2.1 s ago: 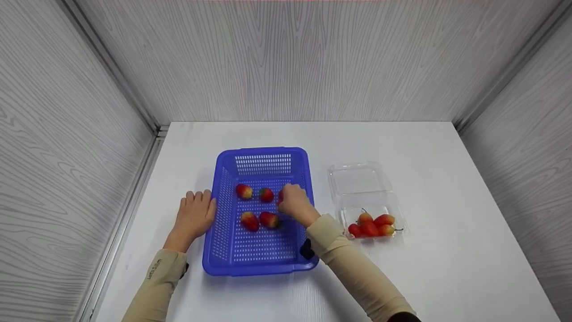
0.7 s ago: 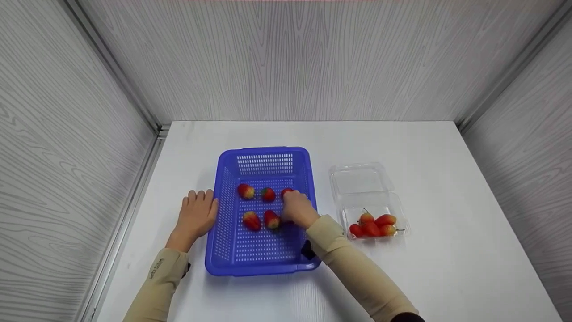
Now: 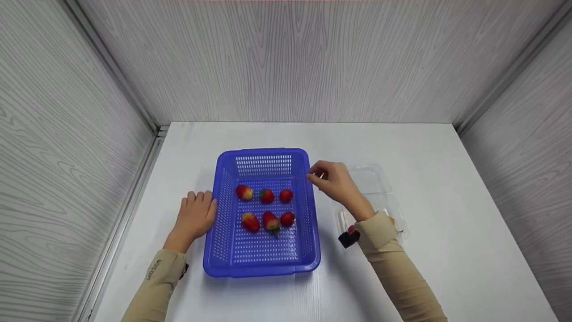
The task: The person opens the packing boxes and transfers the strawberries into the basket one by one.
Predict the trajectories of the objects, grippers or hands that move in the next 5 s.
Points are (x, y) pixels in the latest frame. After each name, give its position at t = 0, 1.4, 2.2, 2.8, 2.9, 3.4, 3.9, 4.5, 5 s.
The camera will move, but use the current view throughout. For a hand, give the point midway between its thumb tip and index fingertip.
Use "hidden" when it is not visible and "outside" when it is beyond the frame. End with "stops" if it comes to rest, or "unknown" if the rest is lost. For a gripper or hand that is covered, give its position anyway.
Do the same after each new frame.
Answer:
large red and yellow strawberry: (367, 226) (367, 226) (362, 219) (363, 217) (364, 216) (362, 209) (334, 207) (286, 225) (259, 249)
right hand: (304, 172) (370, 210) (359, 212) (356, 211) (357, 210) (355, 202) (327, 201) (277, 219) (254, 242)

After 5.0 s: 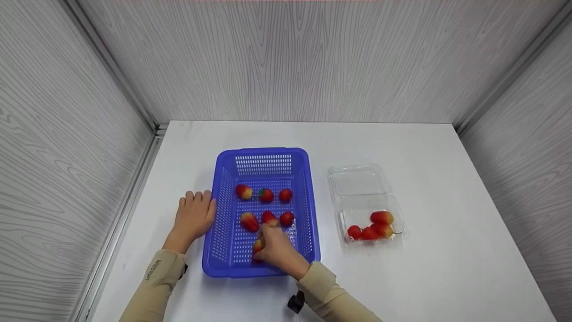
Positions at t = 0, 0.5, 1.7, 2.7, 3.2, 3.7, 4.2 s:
large red and yellow strawberry: (382, 217) (382, 217) (382, 217) (378, 217) (374, 215) (376, 212) (368, 210)
right hand: (253, 242) (252, 244) (266, 225) (379, 206) (374, 210) (370, 206) (363, 204)

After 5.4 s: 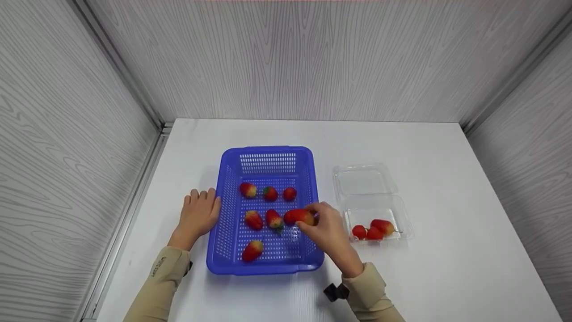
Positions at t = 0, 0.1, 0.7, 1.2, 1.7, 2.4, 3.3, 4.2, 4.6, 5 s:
large red and yellow strawberry: (301, 216) (296, 219) (280, 242) (276, 248) stops
large red and yellow strawberry: (382, 227) (382, 227) (382, 227) (382, 227) (382, 227) (382, 227) (382, 227) (380, 223) (382, 220) (384, 209)
right hand: (297, 212) (290, 215) (277, 238) (275, 241) (273, 244) (278, 228) (370, 199) (376, 218) (376, 214) (378, 203)

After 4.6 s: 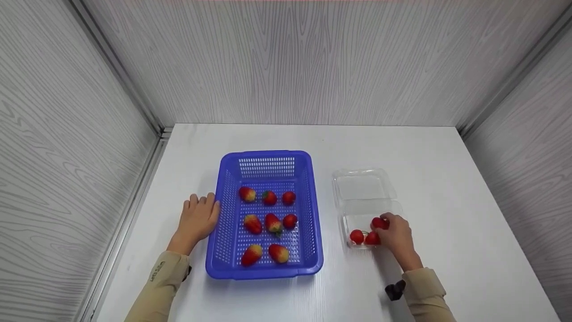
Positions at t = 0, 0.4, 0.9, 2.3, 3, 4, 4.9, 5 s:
large red and yellow strawberry: (381, 224) (382, 212) (344, 213) hidden hidden (293, 251) stops
right hand: (374, 218) (376, 206) (337, 207) (289, 243) (288, 245) (286, 230) (370, 223) (369, 226)

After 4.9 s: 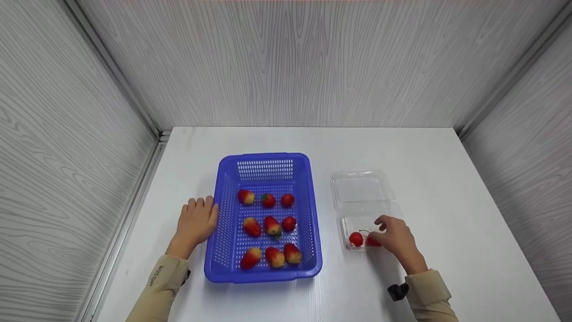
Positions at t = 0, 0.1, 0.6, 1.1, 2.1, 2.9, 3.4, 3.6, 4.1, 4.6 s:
small red strawberry with thin stem: (373, 240) (373, 239) (371, 232) (373, 225) (325, 185) (285, 180) hidden hidden hidden (289, 189)
right hand: (369, 225) (368, 228) (364, 229) (366, 220) (317, 180) (285, 176) (282, 177) (282, 176) (282, 178) (290, 167)

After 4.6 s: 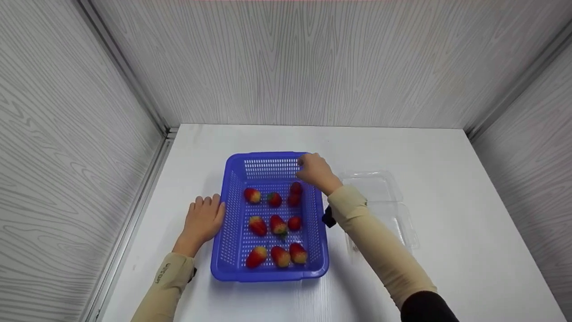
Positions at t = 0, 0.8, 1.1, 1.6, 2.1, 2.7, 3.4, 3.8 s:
small red strawberry: (363, 239) (363, 239) (363, 239) (362, 241) (364, 223) (359, 196) (302, 168) (279, 168)
right hand: (297, 166) (354, 191) (362, 227) (357, 237) (358, 221) (353, 192) (297, 165) (275, 165)

